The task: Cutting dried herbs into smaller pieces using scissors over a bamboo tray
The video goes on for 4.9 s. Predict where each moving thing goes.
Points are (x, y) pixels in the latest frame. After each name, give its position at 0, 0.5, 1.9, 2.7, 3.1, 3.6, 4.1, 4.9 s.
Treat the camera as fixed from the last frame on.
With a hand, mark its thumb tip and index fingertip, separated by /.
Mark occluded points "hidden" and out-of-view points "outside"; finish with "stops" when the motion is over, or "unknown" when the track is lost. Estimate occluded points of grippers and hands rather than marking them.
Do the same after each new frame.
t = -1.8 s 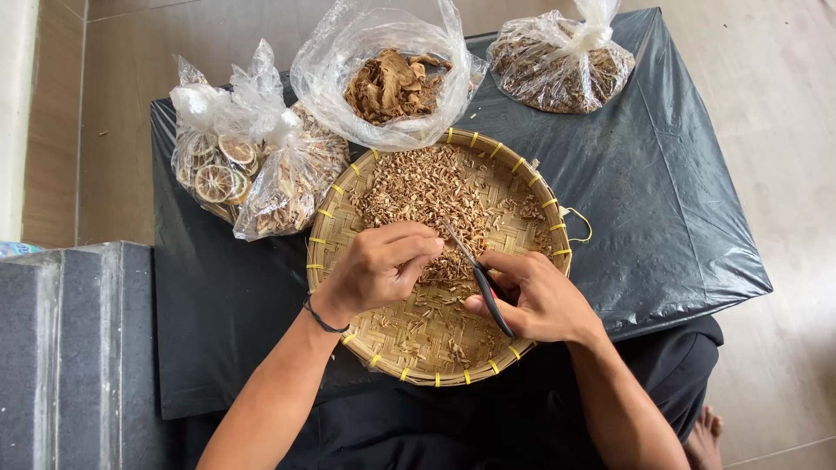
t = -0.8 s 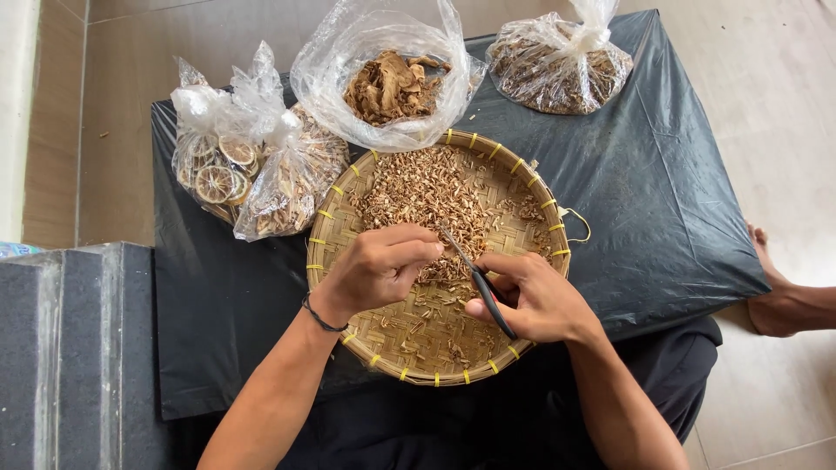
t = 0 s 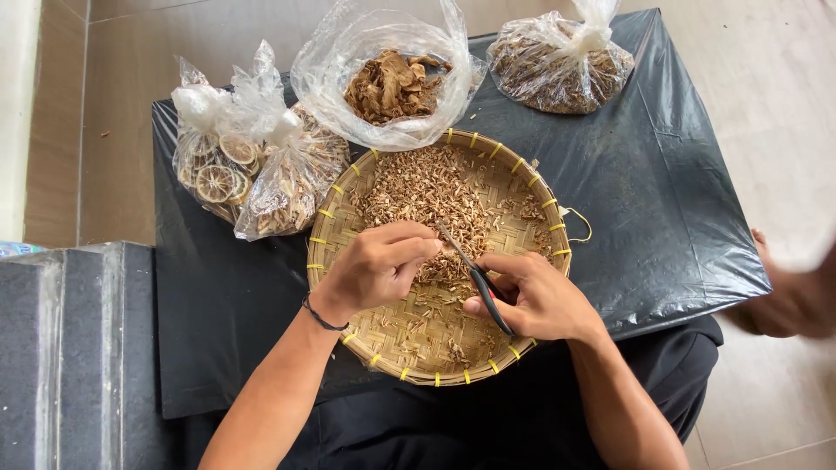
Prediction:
left hand: (426, 248)/(442, 262) (429, 248)/(436, 259) (432, 257)/(437, 268) (434, 259)/(436, 271) (433, 258)/(434, 268) (433, 261)/(433, 273) (432, 261)/(434, 278) (430, 251)/(439, 261)

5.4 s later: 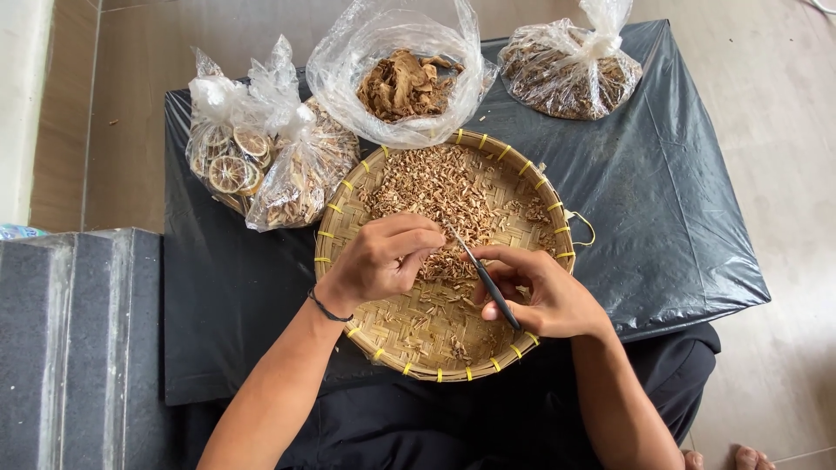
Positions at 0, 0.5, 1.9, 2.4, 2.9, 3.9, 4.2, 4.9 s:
left hand: (437, 241)/(448, 250) (435, 239)/(448, 249) (441, 241)/(433, 235) (435, 240)/(433, 275) (434, 239)/(432, 274) (441, 244)/(431, 279) (432, 227)/(429, 266) (433, 232)/(442, 237)
right hand: (480, 315)/(459, 257) (483, 304)/(467, 258) (480, 303)/(466, 277) (472, 311)/(461, 281) (472, 312)/(463, 284) (474, 309)/(464, 291) (476, 307)/(467, 284) (476, 306)/(464, 284)

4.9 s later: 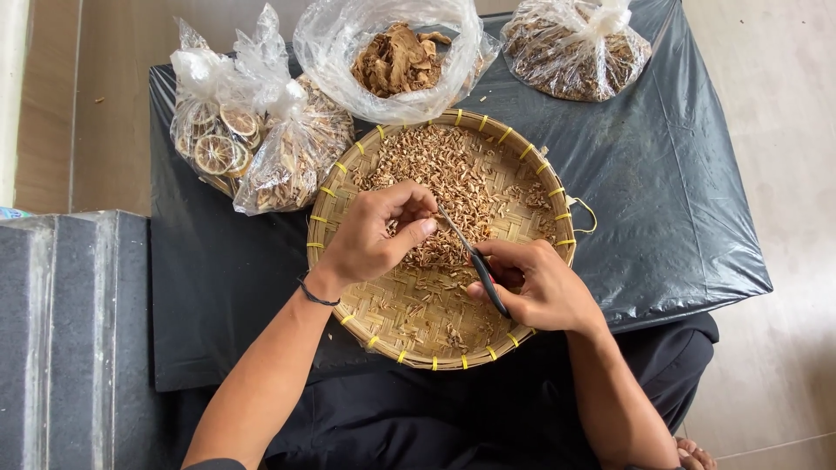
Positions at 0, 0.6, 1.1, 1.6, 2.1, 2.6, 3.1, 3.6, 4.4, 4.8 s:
black-handled scissors: (475, 257) (472, 260) (471, 259) (470, 264) stops
small dried herb piece: (435, 217) (435, 214) (441, 232) (440, 227) (439, 227) (438, 232) stops
left hand: (430, 217)/(439, 222) (425, 217)/(428, 225) (435, 238)/(432, 259) (434, 230)/(430, 257) (433, 230)/(434, 257) (433, 238)/(429, 265) (440, 237)/(430, 263) (439, 249)/(435, 271) stops
right hand: (473, 293)/(461, 271) (466, 297)/(459, 268) (468, 295)/(458, 266) (463, 296)/(455, 264) (464, 295)/(457, 266) (463, 296)/(456, 273) (462, 295)/(458, 275) (455, 302)/(454, 272) (456, 302)/(457, 273) (459, 296)/(455, 274)

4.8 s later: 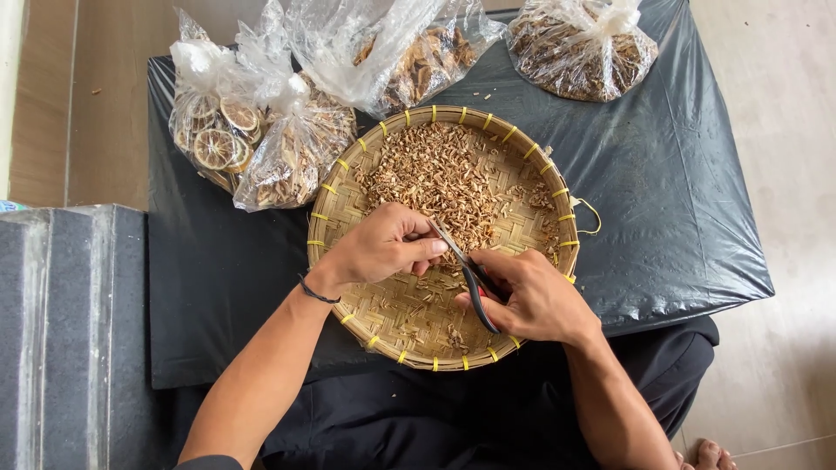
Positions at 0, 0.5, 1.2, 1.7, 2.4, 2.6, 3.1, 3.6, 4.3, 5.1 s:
left hand: (439, 248)/(437, 268) (441, 246)/(439, 267) (445, 241)/(447, 264) (440, 246)/(440, 271) (441, 247)/(436, 275) (441, 244)/(436, 272) (442, 246)/(432, 275) (440, 251)/(424, 281) (440, 251)/(421, 280) (443, 240)/(431, 273)
right hand: (461, 298)/(457, 275) (457, 299)/(460, 274) (459, 290)/(457, 265) (454, 293)/(456, 267) (477, 292)/(462, 286) (475, 295)/(461, 280) (467, 296)/(462, 281) (464, 306)/(460, 279) (461, 305)/(458, 278) (470, 295)/(463, 278)

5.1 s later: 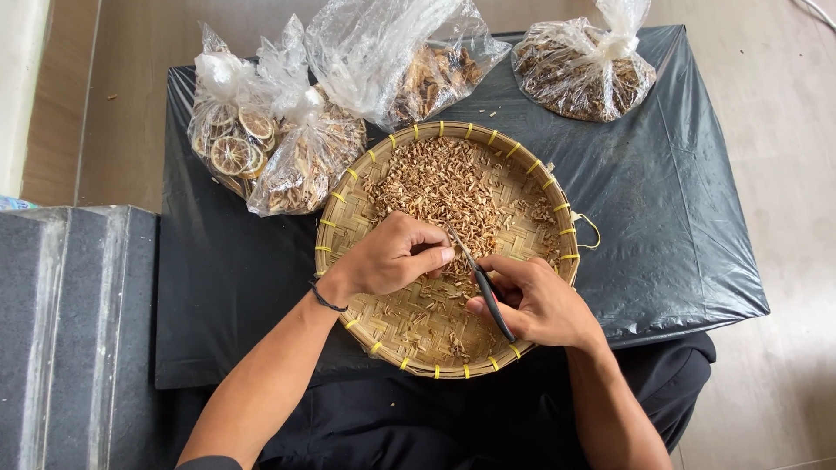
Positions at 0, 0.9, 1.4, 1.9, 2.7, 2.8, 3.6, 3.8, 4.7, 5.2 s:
small dried herb piece: (452, 245) (450, 235) (452, 242) (448, 230) (450, 235) (451, 234) (455, 238) (453, 232) (447, 221) (443, 219)
left hand: (448, 247)/(436, 280) (444, 240)/(437, 270) (445, 244)/(437, 275) (440, 230)/(434, 264) (444, 237)/(436, 273) (443, 235)/(434, 271) (449, 235)/(445, 265) (446, 229)/(439, 263) (443, 219)/(448, 240) (435, 230)/(449, 233)

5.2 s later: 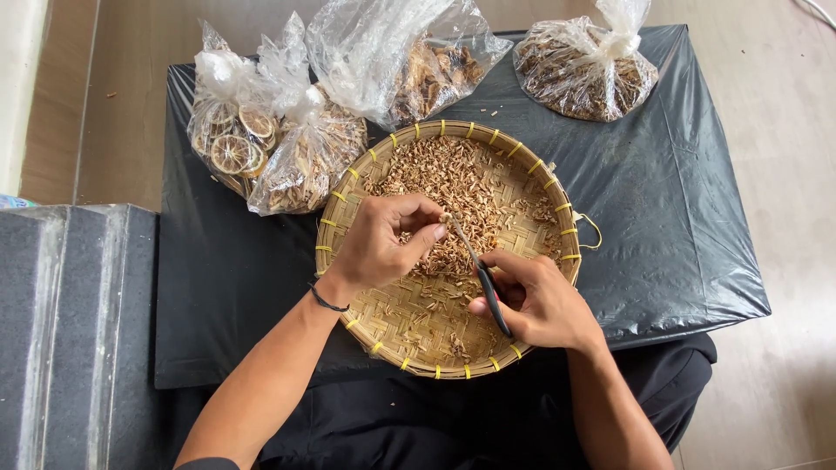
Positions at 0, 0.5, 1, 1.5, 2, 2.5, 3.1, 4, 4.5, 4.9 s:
small dried herb piece: (444, 218) (430, 209) (432, 212) (432, 204) (434, 209) (443, 221) (445, 233) (444, 225) stops
left hand: (436, 229)/(450, 233) (432, 223)/(435, 225) (438, 225)/(438, 233) (431, 209)/(433, 227) (430, 214)/(423, 244) (439, 219)/(437, 252) (439, 234)/(429, 262) (436, 228)/(435, 255) (441, 223)/(436, 256) (442, 221)/(438, 255)

